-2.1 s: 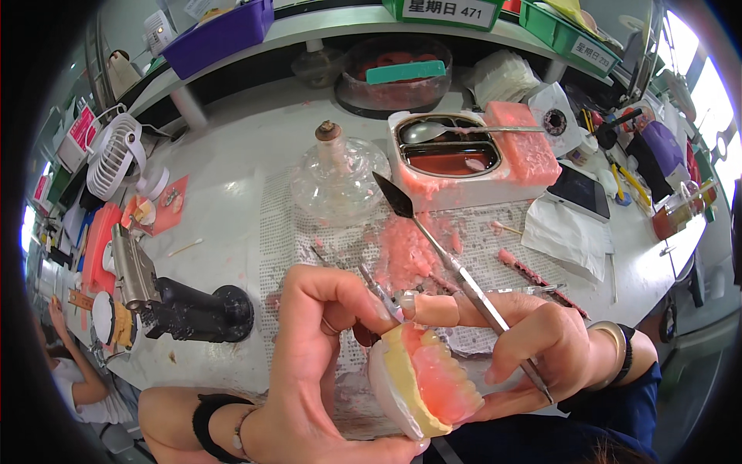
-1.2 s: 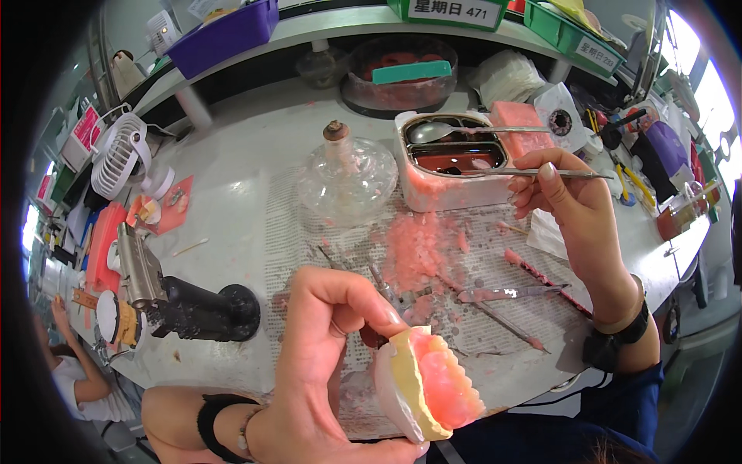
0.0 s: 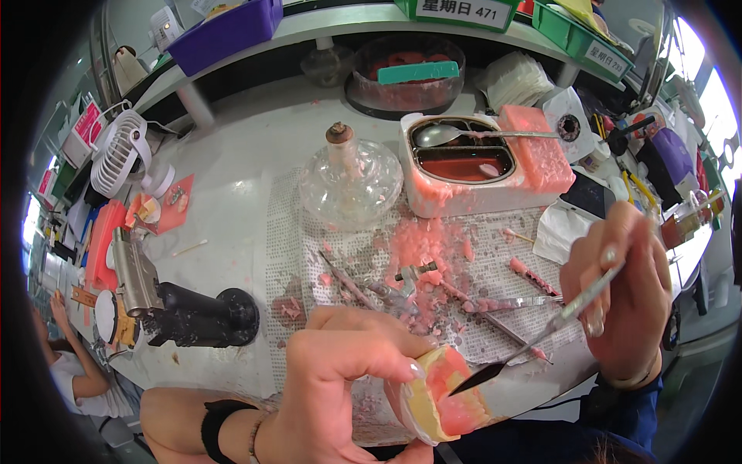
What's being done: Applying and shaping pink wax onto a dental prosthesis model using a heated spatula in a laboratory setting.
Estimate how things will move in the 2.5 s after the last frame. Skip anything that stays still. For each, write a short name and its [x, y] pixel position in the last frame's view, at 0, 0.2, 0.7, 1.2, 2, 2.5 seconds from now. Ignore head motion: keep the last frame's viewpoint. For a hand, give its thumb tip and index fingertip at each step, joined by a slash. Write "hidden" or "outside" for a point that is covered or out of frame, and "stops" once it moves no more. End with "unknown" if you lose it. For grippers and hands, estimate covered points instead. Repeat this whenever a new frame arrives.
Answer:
metal wax spatula with dark blade: [559, 321] [565, 364] [539, 174] [566, 363] [608, 220] [576, 419]
left hand: [424, 423]/[409, 360] [432, 415]/[413, 357] [450, 428]/[414, 381] [447, 409]/[417, 373] [459, 432]/[410, 392] [420, 423]/[419, 381]
right hand: [655, 220]/[605, 258] [698, 302]/[641, 318] [565, 157]/[537, 166] [698, 302]/[629, 328] [706, 218]/[658, 220] [621, 463]/[639, 439]

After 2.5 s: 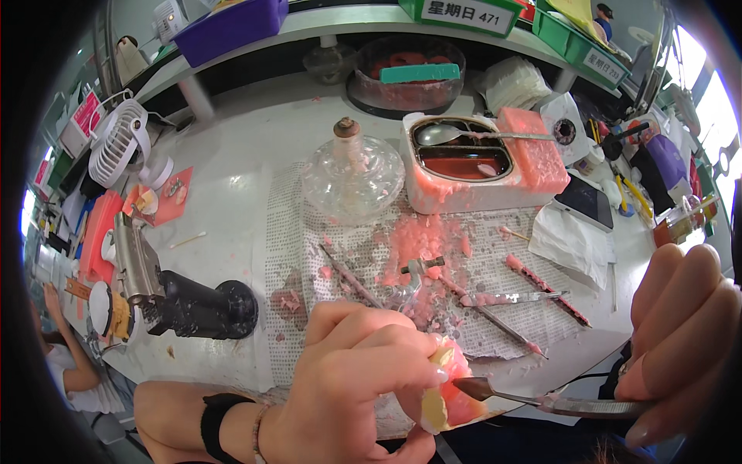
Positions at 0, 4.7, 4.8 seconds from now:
pink wax denture model on metal articulator: [449, 389] [419, 402] [423, 407]
metal wax spatula with dark blade: [586, 407] [541, 173] [554, 185]
left hand: [430, 415]/[434, 370] [413, 430]/[333, 366] [419, 440]/[343, 392]
right hand: [630, 447]/[645, 427] [585, 173]/[550, 175] [612, 177]/[575, 177]

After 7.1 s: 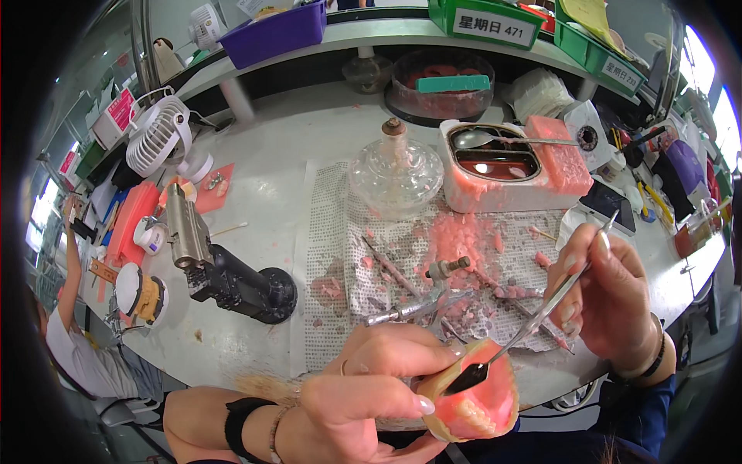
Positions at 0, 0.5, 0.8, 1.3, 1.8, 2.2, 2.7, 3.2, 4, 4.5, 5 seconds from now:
pink wax denture model on metal articulator: [471, 392] [471, 392] [467, 390] [472, 392] [470, 392] [468, 393] [469, 394] [467, 401] [467, 397] [473, 398] [419, 329]
metal wax spatula with dark blade: [539, 316] [537, 320] [565, 290] [567, 158] [584, 333] [597, 315] [545, 312] [563, 204] [526, 334] [611, 162] [619, 142]
left hand: [453, 400]/[428, 378] [462, 425]/[415, 409] [455, 408]/[408, 395] [463, 426]/[418, 421] [469, 424]/[421, 409] [472, 416]/[410, 416] [469, 423]/[412, 413] [479, 422]/[424, 431] [464, 416]/[409, 428] [461, 427]/[416, 442] [318, 312]/[441, 277]
right hand: [606, 233]/[567, 265] [588, 243]/[554, 276] [598, 209]/[584, 242] [619, 160]/[588, 153] [677, 280]/[626, 295] [687, 254]/[644, 277] [595, 239]/[571, 272] [613, 182]/[586, 190] [589, 255]/[555, 286] [656, 146]/[630, 145] [617, 139]/[612, 139]

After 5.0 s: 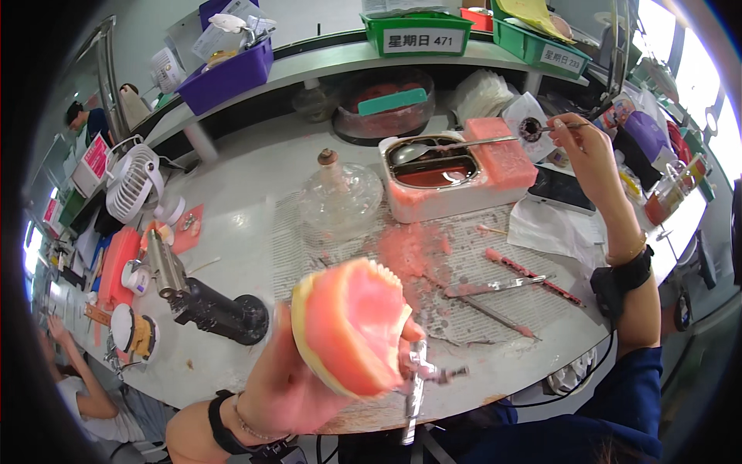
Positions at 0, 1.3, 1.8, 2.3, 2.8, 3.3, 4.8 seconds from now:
pink wax denture model on metal articulator: [354, 328] [378, 318] [375, 319] [374, 318] [379, 324] [376, 325] [361, 341]
metal wax spatula with dark blade: [562, 128] [498, 331] [470, 346] [477, 350] [478, 343] [504, 356] [509, 278]
left hand: [260, 316]/[378, 284] [390, 375]/[404, 289] [373, 378]/[405, 294] [376, 379]/[404, 294] [382, 387]/[417, 309] [380, 396]/[415, 312] [402, 400]/[367, 314]
right hand: [559, 125]/[556, 126] [543, 408]/[526, 361] [502, 402]/[492, 362] [511, 405]/[501, 363] [513, 405]/[504, 359] [538, 414]/[525, 377] [599, 224]/[559, 236]

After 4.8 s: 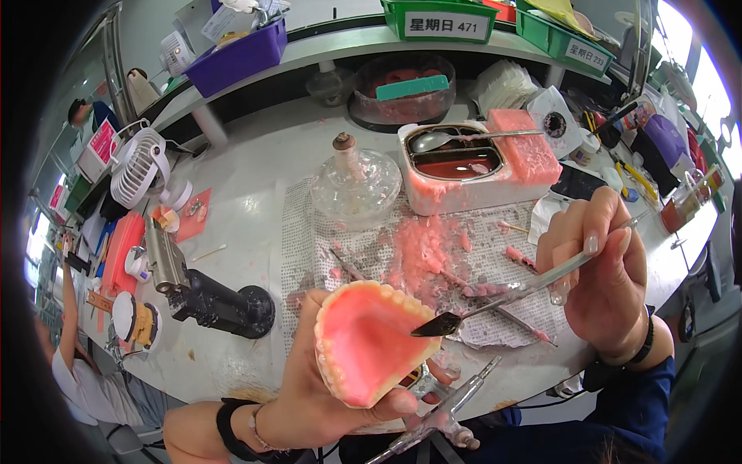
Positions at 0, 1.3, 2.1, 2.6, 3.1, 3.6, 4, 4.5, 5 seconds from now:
pink wax denture model on metal articulator: [374, 343] [388, 355] [392, 382] [405, 352] [402, 347] [403, 346] [401, 342] [404, 351] [406, 353]
metal wax spatula with dark blade: [537, 284] [563, 194] [586, 125] [609, 132] [553, 301] [556, 310] [562, 292] [539, 304] [564, 301]
left hand: [415, 408]/[382, 314] [395, 442]/[410, 292] [403, 455]/[387, 339] [425, 427]/[403, 307] [434, 417]/[415, 306] [434, 414]/[416, 311] [429, 415]/[415, 311] [432, 422]/[420, 318] [433, 422]/[424, 318]
right hand: [634, 233]/[591, 242] [606, 151]/[583, 167] [588, 120]/[580, 123] [652, 114]/[624, 120] [620, 215]/[591, 264] [637, 239]/[600, 273] [651, 244]/[596, 264] [601, 224]/[564, 260] [651, 237]/[601, 258]

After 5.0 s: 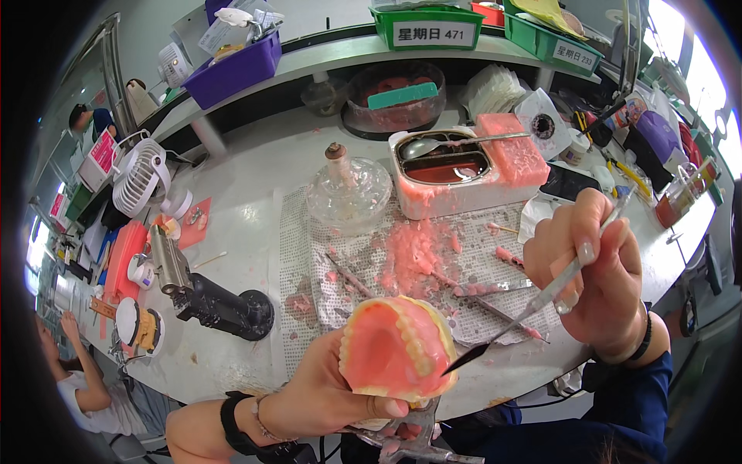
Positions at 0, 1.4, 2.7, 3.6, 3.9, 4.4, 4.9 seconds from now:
pink wax denture model on metal articulator: [395, 350] [418, 388] [386, 350] [380, 352] [381, 352] [357, 351] hidden
metal wax spatula with dark blade: [545, 296] [493, 320] [529, 292] [531, 290] [502, 291] [558, 257] hidden
left hand: [421, 416]/[414, 317] [423, 425]/[453, 359] [429, 406]/[371, 312] [425, 420]/[381, 313] [431, 419]/[386, 312] [406, 427]/[344, 302] unknown
right hand: [631, 229]/[581, 253] [523, 238]/[507, 278] [616, 220]/[570, 242] [623, 253]/[570, 261] [572, 232]/[535, 250] [538, 259]/[522, 257] [205, 339]/[190, 259]

